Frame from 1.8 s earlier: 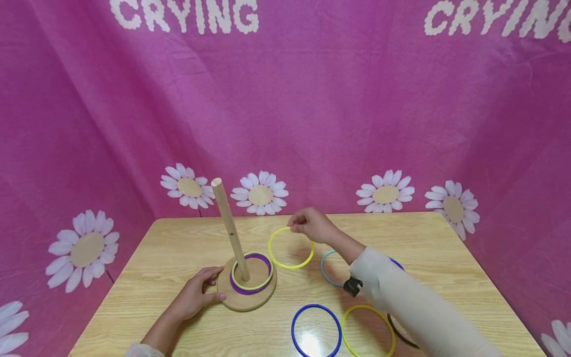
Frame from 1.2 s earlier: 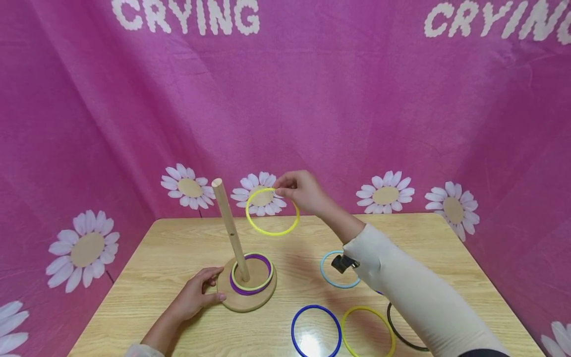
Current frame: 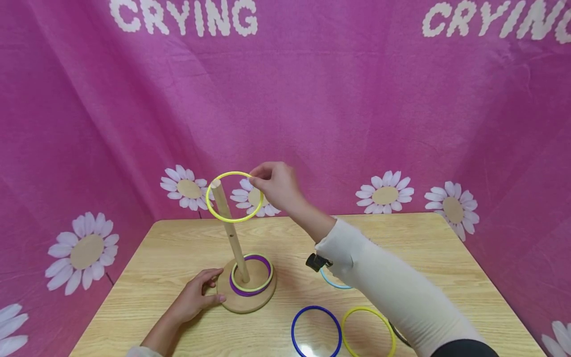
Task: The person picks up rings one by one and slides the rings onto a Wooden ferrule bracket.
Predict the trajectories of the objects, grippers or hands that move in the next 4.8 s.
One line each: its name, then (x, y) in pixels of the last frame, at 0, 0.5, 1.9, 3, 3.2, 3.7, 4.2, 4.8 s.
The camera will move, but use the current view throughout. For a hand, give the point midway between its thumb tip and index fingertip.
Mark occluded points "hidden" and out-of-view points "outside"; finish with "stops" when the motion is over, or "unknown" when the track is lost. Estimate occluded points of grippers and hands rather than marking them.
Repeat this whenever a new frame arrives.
yellow plastic ring: (235, 196) (242, 225) (252, 270) stops
right hand: (255, 179) (261, 207) (274, 256) (281, 256) (286, 255) (312, 247) (334, 243) (338, 249)

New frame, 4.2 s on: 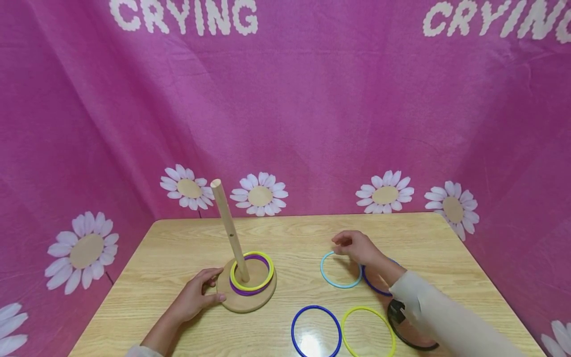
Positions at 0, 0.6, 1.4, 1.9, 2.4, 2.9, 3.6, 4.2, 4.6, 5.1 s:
light blue plastic ring: (341, 270) (341, 269) (341, 269) (337, 266) (326, 262) (308, 243) (275, 199) (237, 173) (229, 194) (241, 226)
right hand: (334, 243) (338, 249) (339, 249) (337, 246) (334, 244) (323, 230) (298, 193) (267, 167) (258, 182) (265, 213)

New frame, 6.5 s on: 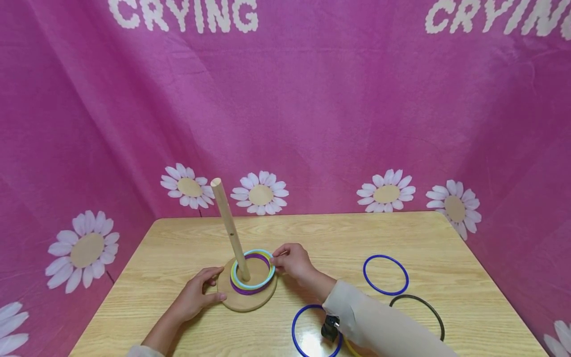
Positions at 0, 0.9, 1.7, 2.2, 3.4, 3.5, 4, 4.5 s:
dark blue plastic ring: (317, 331) (317, 331) (317, 331) (317, 331) (315, 329) (314, 327) (303, 309) (284, 268)
right hand: (276, 257) (284, 261) (306, 288) (310, 297) (312, 300) (312, 300) (306, 284) (294, 247)

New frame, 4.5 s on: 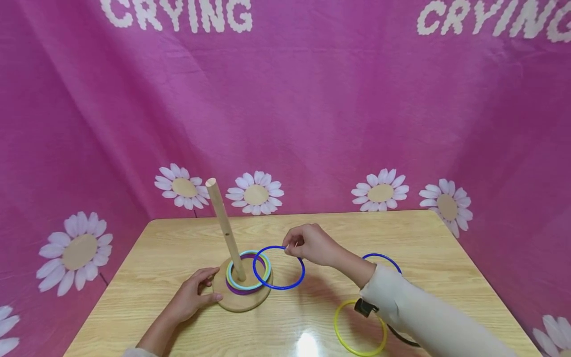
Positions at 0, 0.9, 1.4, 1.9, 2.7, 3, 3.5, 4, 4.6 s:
dark blue plastic ring: (279, 268) (256, 201) (229, 177) (229, 205) (245, 252) (247, 262) (249, 267) stops
right hand: (290, 247) (273, 187) (254, 165) (251, 193) (264, 237) (267, 246) (270, 251) (272, 251) (287, 251)

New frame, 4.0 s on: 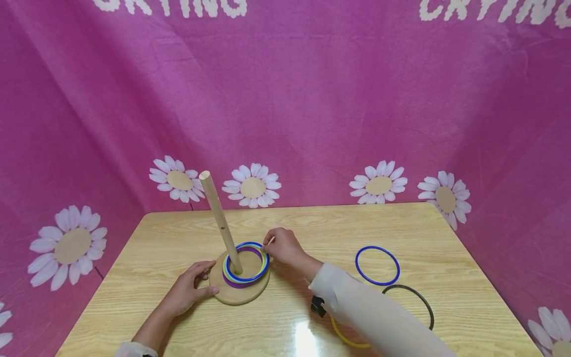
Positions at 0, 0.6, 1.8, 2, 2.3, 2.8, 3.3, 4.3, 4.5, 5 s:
dark blue plastic ring: (377, 266) (377, 266) (377, 266) (377, 266) (378, 266) (377, 266) (378, 266) (367, 262) (357, 257) (331, 247)
right hand: (269, 245) (284, 245) (364, 244) (372, 247) (377, 249) (378, 248) (379, 247) (370, 244) (363, 241) (341, 231)

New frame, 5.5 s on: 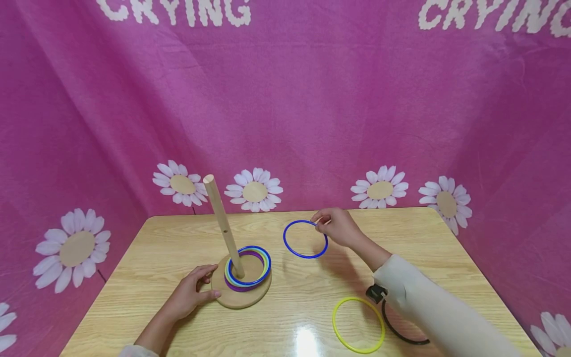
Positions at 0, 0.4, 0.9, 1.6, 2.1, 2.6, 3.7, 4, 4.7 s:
dark blue plastic ring: (305, 239) (286, 219) (258, 190) (228, 195) (237, 224) (246, 251) (249, 263) stops
right hand: (317, 223) (299, 205) (277, 175) (250, 179) (258, 209) (266, 234) (269, 247) (274, 247) (303, 261)

